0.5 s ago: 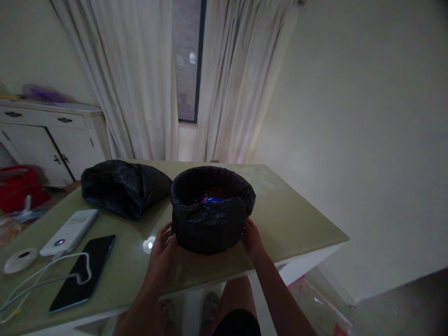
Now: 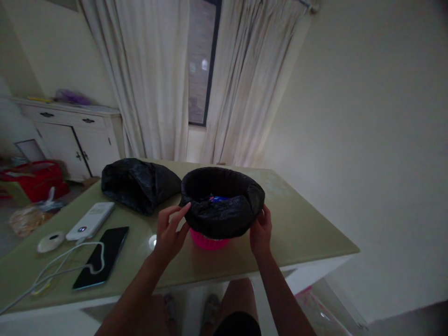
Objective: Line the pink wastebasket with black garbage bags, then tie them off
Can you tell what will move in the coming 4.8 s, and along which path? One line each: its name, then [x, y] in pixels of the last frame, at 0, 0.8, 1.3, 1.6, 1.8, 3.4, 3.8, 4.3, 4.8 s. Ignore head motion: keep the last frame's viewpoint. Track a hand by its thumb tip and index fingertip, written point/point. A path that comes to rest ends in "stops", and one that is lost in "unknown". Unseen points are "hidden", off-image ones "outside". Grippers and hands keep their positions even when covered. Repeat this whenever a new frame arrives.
black garbage bag with trash: [223, 203] [234, 195] [233, 188] [236, 184] [236, 189] [233, 187] [234, 190] [229, 195] [231, 197]
left hand: [186, 218]/[188, 204] [214, 213]/[219, 214] [191, 172]/[193, 174] [205, 156]/[204, 142] [210, 165]/[216, 148] [204, 161]/[207, 160] [219, 166]/[213, 165] [225, 165]/[217, 176] [220, 178]/[230, 167]
right hand: [252, 212]/[258, 203] [234, 158]/[222, 153] [297, 157]/[302, 149] [298, 164]/[297, 159] [297, 154]/[294, 146] [283, 158]/[282, 138] [236, 156]/[232, 152] [217, 177]/[216, 180] [218, 172]/[222, 171]

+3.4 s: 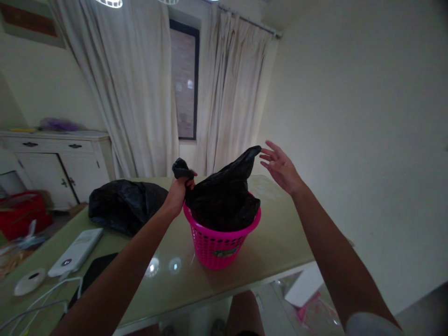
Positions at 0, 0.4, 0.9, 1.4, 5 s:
black garbage bag with trash: [221, 197] [222, 200] [217, 205] [221, 207] hidden
empty black garbage bag: [127, 205] [127, 205] [127, 205] [127, 205] [233, 197]
left hand: [191, 175]/[193, 174] [205, 178]/[199, 178] [212, 177]/[204, 188] [209, 190]/[217, 178] [206, 213]/[213, 190]
right hand: [263, 165]/[261, 147] [222, 167]/[219, 164] [204, 189]/[204, 192] [207, 184]/[210, 182] unknown

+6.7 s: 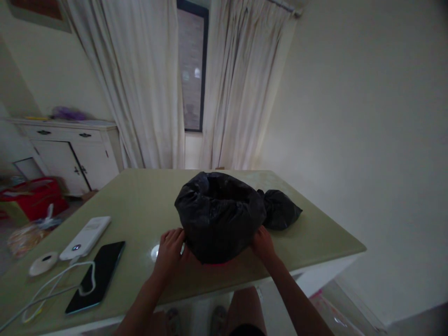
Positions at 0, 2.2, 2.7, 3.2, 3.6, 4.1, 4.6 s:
empty black garbage bag: [220, 217] [205, 210] [210, 211] [210, 216] [212, 215] [208, 216] [207, 215]
pink plastic wastebasket: [217, 243] [201, 219] [192, 223] [203, 223] [210, 221] [213, 220] [215, 220]
left hand: [184, 246]/[191, 238] [172, 217]/[180, 214] [175, 216]/[184, 216] [186, 222]/[190, 218] [186, 236]/[188, 231] [187, 232]/[184, 232] [159, 213]/[160, 209]
right hand: [250, 236]/[243, 232] [199, 205]/[207, 205] [209, 204]/[212, 199] [198, 191]/[198, 187] [238, 226]/[237, 223] [238, 230]/[234, 230] [237, 230]/[234, 230]

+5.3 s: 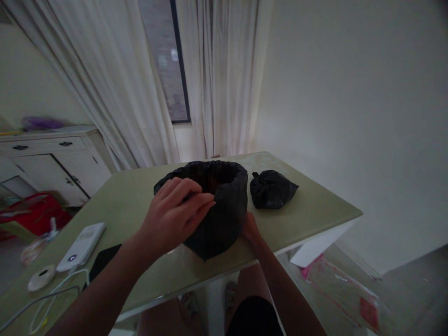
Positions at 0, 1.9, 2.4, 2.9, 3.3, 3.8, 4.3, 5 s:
black garbage bag with trash: [272, 189] [273, 187] [274, 179] [245, 187] [201, 201] [206, 202] [212, 193] [209, 193]
empty black garbage bag: [211, 207] [145, 187] [121, 198] stops
pink plastic wastebasket: [210, 217] [207, 226] stops
left hand: [209, 201]/[212, 199] [124, 215]/[117, 214] [162, 203]/[173, 195] [188, 209]/[190, 220] [191, 182]/[192, 185] [194, 176]/[191, 186] [198, 190]/[205, 177] [188, 179]/[191, 176]
right hand: [234, 216]/[230, 217] [255, 194]/[262, 186] [287, 167]/[284, 164] unknown

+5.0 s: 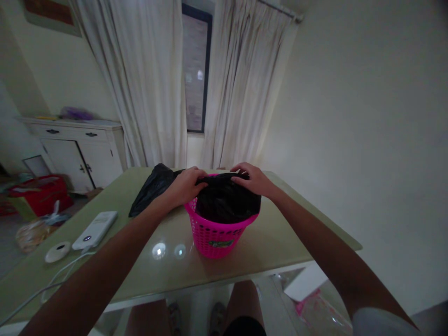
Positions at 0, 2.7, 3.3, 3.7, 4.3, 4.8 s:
black garbage bag with trash: [226, 198] [210, 226] [216, 205] [215, 208] [217, 214] [216, 219]
pink plastic wastebasket: [221, 228] [221, 228] [221, 228] [221, 228] [221, 228] [215, 218]
left hand: [206, 183]/[209, 181] [158, 221]/[157, 216] [191, 186]/[185, 182] [191, 191]/[193, 192] [190, 211]/[189, 211] [186, 223]/[188, 221]
right hand: [232, 178]/[231, 175] [266, 220]/[264, 216] unknown

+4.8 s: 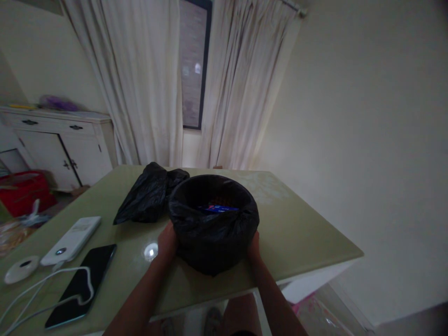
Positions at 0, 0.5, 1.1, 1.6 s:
right hand: [242, 225]/[242, 228] [208, 284]/[217, 273] [215, 254]/[213, 257] [245, 212]/[244, 208]

